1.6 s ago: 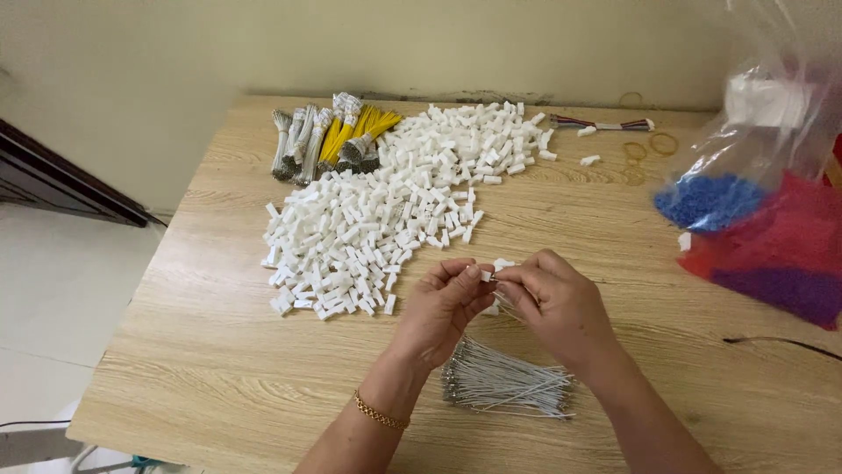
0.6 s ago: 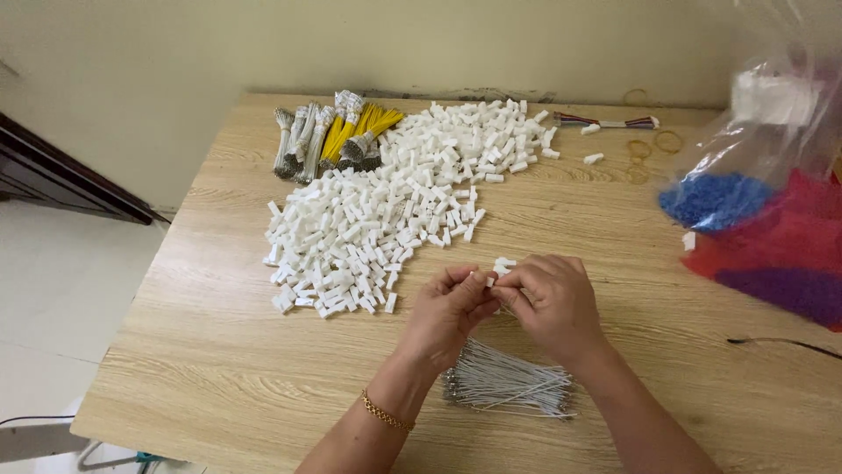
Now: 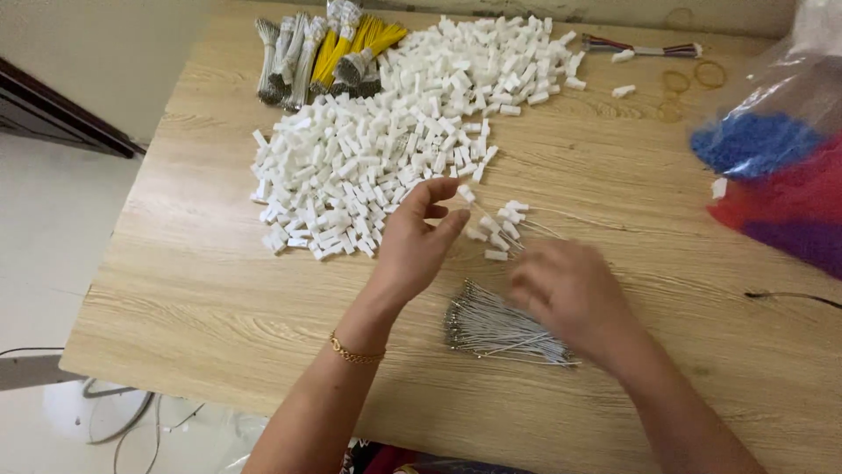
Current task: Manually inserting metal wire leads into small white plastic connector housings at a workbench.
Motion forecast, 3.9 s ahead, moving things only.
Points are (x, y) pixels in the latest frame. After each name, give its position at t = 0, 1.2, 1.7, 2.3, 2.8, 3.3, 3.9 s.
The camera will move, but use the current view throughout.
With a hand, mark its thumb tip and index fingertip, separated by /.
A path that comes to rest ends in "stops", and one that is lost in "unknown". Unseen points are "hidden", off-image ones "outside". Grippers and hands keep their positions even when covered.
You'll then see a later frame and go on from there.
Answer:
small bunch of white wire leads: hidden (532, 240) (623, 195) (530, 266) (539, 239) (547, 243) (550, 243)
white plastic connector housing: hidden hidden hidden hidden hidden (458, 249) (492, 243)
left hand: (464, 216)/(456, 189) (474, 223)/(489, 213) (534, 347)/(536, 286) (505, 239)/(511, 206) (401, 248)/(387, 243) (460, 254)/(452, 247) (487, 247)/(494, 237)
right hand: (509, 298)/(520, 287) (530, 254)/(524, 251) (612, 208)/(595, 199) (503, 272)/(499, 253) (532, 253)/(523, 249) (524, 254)/(524, 252) (527, 251)/(527, 242)

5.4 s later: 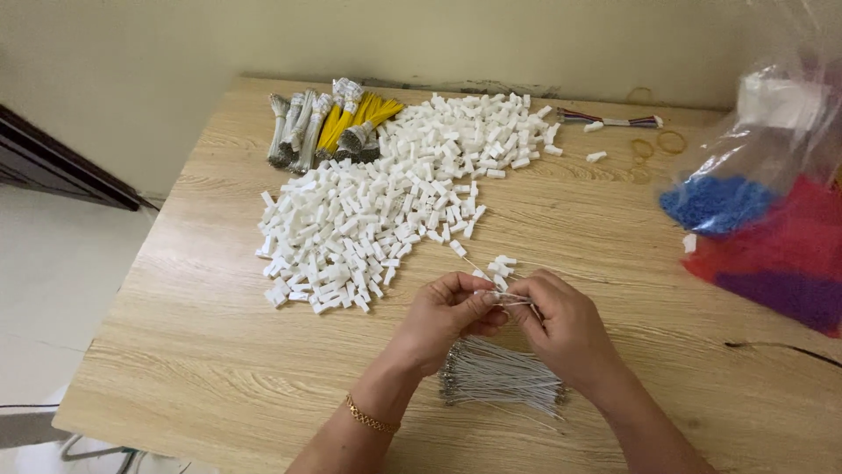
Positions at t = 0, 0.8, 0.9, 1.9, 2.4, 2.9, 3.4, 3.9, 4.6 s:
small bunch of white wire leads: (522, 302) (524, 273) (525, 277) (525, 291) (534, 282) (535, 285) (522, 293) (520, 289) (509, 288)
white plastic connector housing: (489, 298) (466, 300) (466, 300) hidden hidden hidden hidden hidden hidden
left hand: (487, 295)/(490, 291) (446, 249)/(462, 233) (440, 244)/(450, 226) (491, 284)/(496, 284) (487, 284)/(496, 274) (477, 286)/(490, 273) (486, 290)/(494, 278) (487, 286)/(491, 278) (480, 276)/(483, 262)
right hand: (507, 305)/(513, 295) (515, 282)/(521, 271) (516, 287)/(520, 277) (508, 294)/(507, 286) (512, 290)/(509, 284) (513, 293)/(515, 285) (507, 298)/(510, 285) (505, 294)/(509, 289) (503, 295)/(502, 292)

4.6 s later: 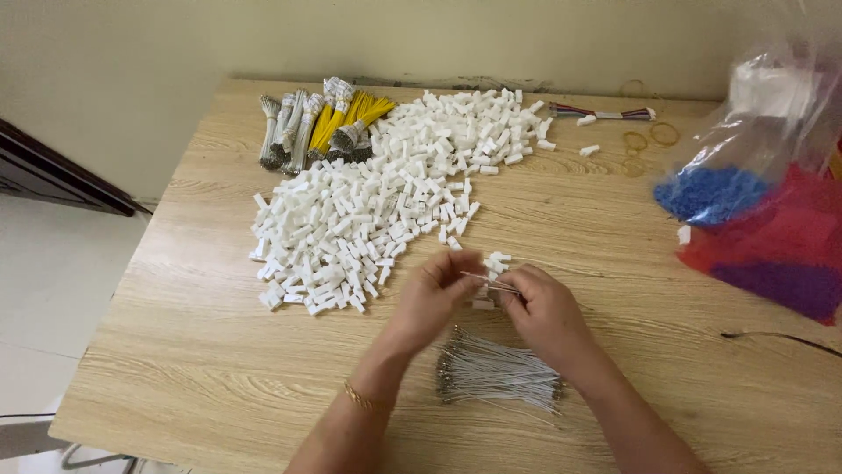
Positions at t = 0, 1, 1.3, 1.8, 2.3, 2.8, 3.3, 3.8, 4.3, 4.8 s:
small bunch of white wire leads: (504, 287) (525, 283) (528, 285) (527, 287) (515, 290) (510, 289) (503, 292) (513, 275) (517, 279) (527, 284)
white plastic connector housing: (480, 280) (472, 272) (489, 280) (477, 280) (482, 287) (487, 288) (484, 310) (481, 332) stops
left hand: (474, 276)/(477, 262) (459, 272)/(469, 261) (477, 286)/(481, 277) (472, 287)/(473, 265) (480, 292)/(482, 275) (481, 292)/(481, 281) (440, 250)/(440, 233) (435, 236)/(432, 231) (435, 241)/(443, 235) (470, 275)/(478, 267)
right hand: (498, 294)/(497, 291) (506, 289)/(501, 281) (506, 293)/(505, 286) (505, 290)/(502, 284) (500, 297)/(504, 288) (501, 294)/(507, 289) (501, 299)/(498, 295) (512, 284)/(507, 276) (511, 286)/(509, 281) (505, 286)/(505, 277)

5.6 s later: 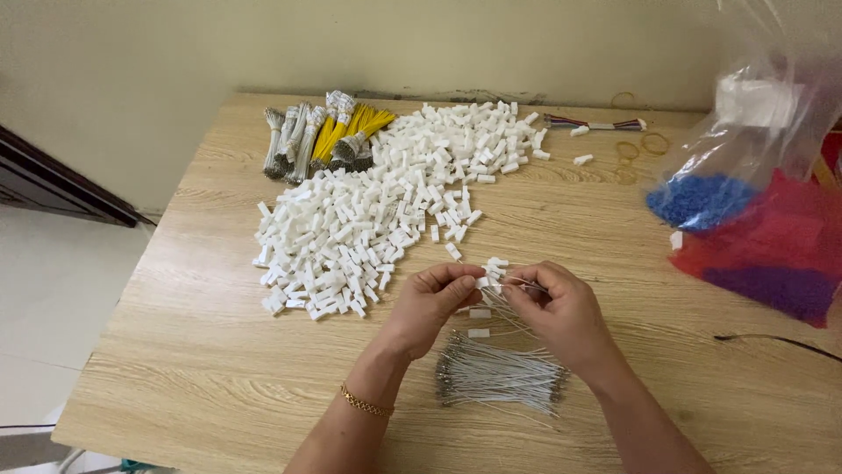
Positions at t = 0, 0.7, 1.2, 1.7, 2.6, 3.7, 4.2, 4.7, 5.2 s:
small bunch of white wire leads: (528, 286) (521, 292) (519, 299) (519, 277) (512, 286) (518, 291) (504, 288) (503, 289) (497, 292)
left hand: (470, 281)/(480, 274) (470, 279)/(480, 275) (477, 282)/(487, 283) (444, 237)/(430, 230) (463, 270)/(470, 258) (472, 274)/(481, 267) (477, 278)/(480, 277) (479, 278)/(482, 275) (484, 280)/(487, 281)
right hand: (507, 291)/(507, 282) (502, 293)/(503, 286) (499, 301)/(500, 300) (518, 286)/(514, 257) (506, 293)/(502, 288) (505, 296)/(504, 289) (501, 296)/(501, 284) (500, 296)/(503, 290) (496, 298)/(502, 295)

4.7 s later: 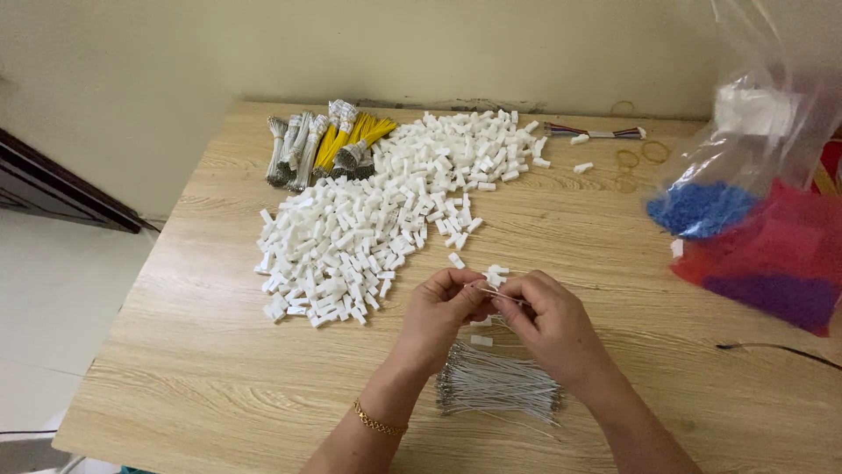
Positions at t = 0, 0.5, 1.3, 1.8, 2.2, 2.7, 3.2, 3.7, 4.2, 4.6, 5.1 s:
small bunch of white wire leads: (503, 296) (498, 299) (516, 283) (508, 291) (503, 298) (508, 298) (506, 299) (497, 296) hidden hidden hidden
white plastic connector housing: hidden hidden hidden (468, 281) (473, 291) (473, 291) (478, 296) (477, 293) hidden hidden hidden
small bunch of white wire leads: hidden hidden hidden hidden hidden hidden hidden hidden hidden (485, 363) (506, 299)
left hand: (479, 285)/(482, 282) (484, 287)/(487, 288) (462, 253)/(459, 247) (468, 289)/(472, 275) (476, 296)/(481, 280) (475, 297)/(479, 285) (478, 299)/(483, 289) (479, 296)/(483, 289) (454, 249)/(441, 241) (457, 246)/(438, 244) (447, 244)/(438, 240)
right hand: (500, 303)/(503, 297) (496, 305)/(502, 302) (517, 291)/(507, 279) (501, 301)/(500, 291) (497, 305)/(500, 296) (500, 304)/(504, 294) (497, 305)/(507, 299) (495, 302)/(501, 298) (474, 363)/(484, 345) (480, 371)/(487, 361) (517, 311)/(505, 293)

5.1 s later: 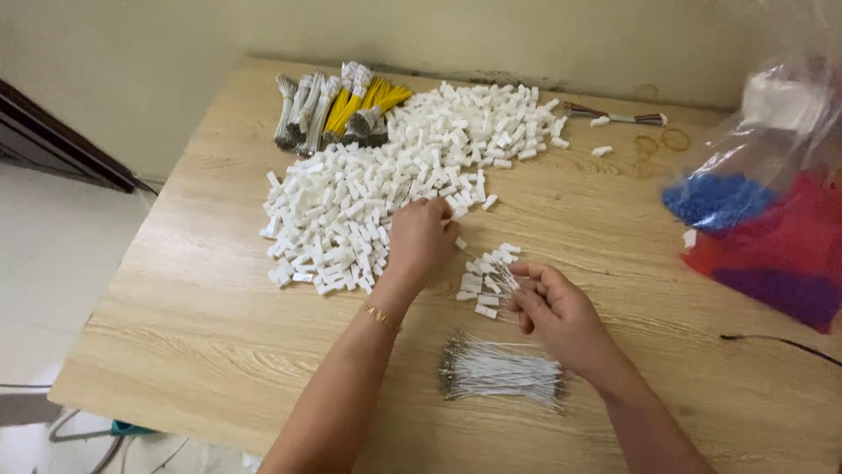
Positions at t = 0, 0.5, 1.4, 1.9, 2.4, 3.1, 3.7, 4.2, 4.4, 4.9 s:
small bunch of white wire leads: (510, 282) (514, 270) (528, 280) (522, 281) (521, 275) (514, 278) (522, 263) (551, 276) (550, 273) (539, 272)
white plastic connector housing: hidden (497, 288) (470, 259) (474, 264) (478, 265) (484, 269) hidden hidden hidden hidden
white plastic connector housing: hidden hidden hidden hidden hidden hidden hidden hidden (478, 178) (484, 244)
left hand: (453, 224)/(445, 220) (495, 298)/(489, 292) (471, 262)/(474, 250) (473, 264)/(472, 254) (480, 268)/(475, 257) (492, 274)/(486, 259) (444, 254)/(460, 224) (484, 209)/(480, 208) (484, 215)/(483, 210) (474, 234)/(483, 223)
right hand: (521, 294)/(510, 275) (507, 279)/(499, 274) (511, 284)/(505, 275) (508, 288)/(506, 277) (506, 282)/(511, 270) (507, 288)/(514, 288) (523, 271)/(528, 268) (531, 279)/(532, 278) (529, 278)/(529, 279) (518, 276)/(513, 269)

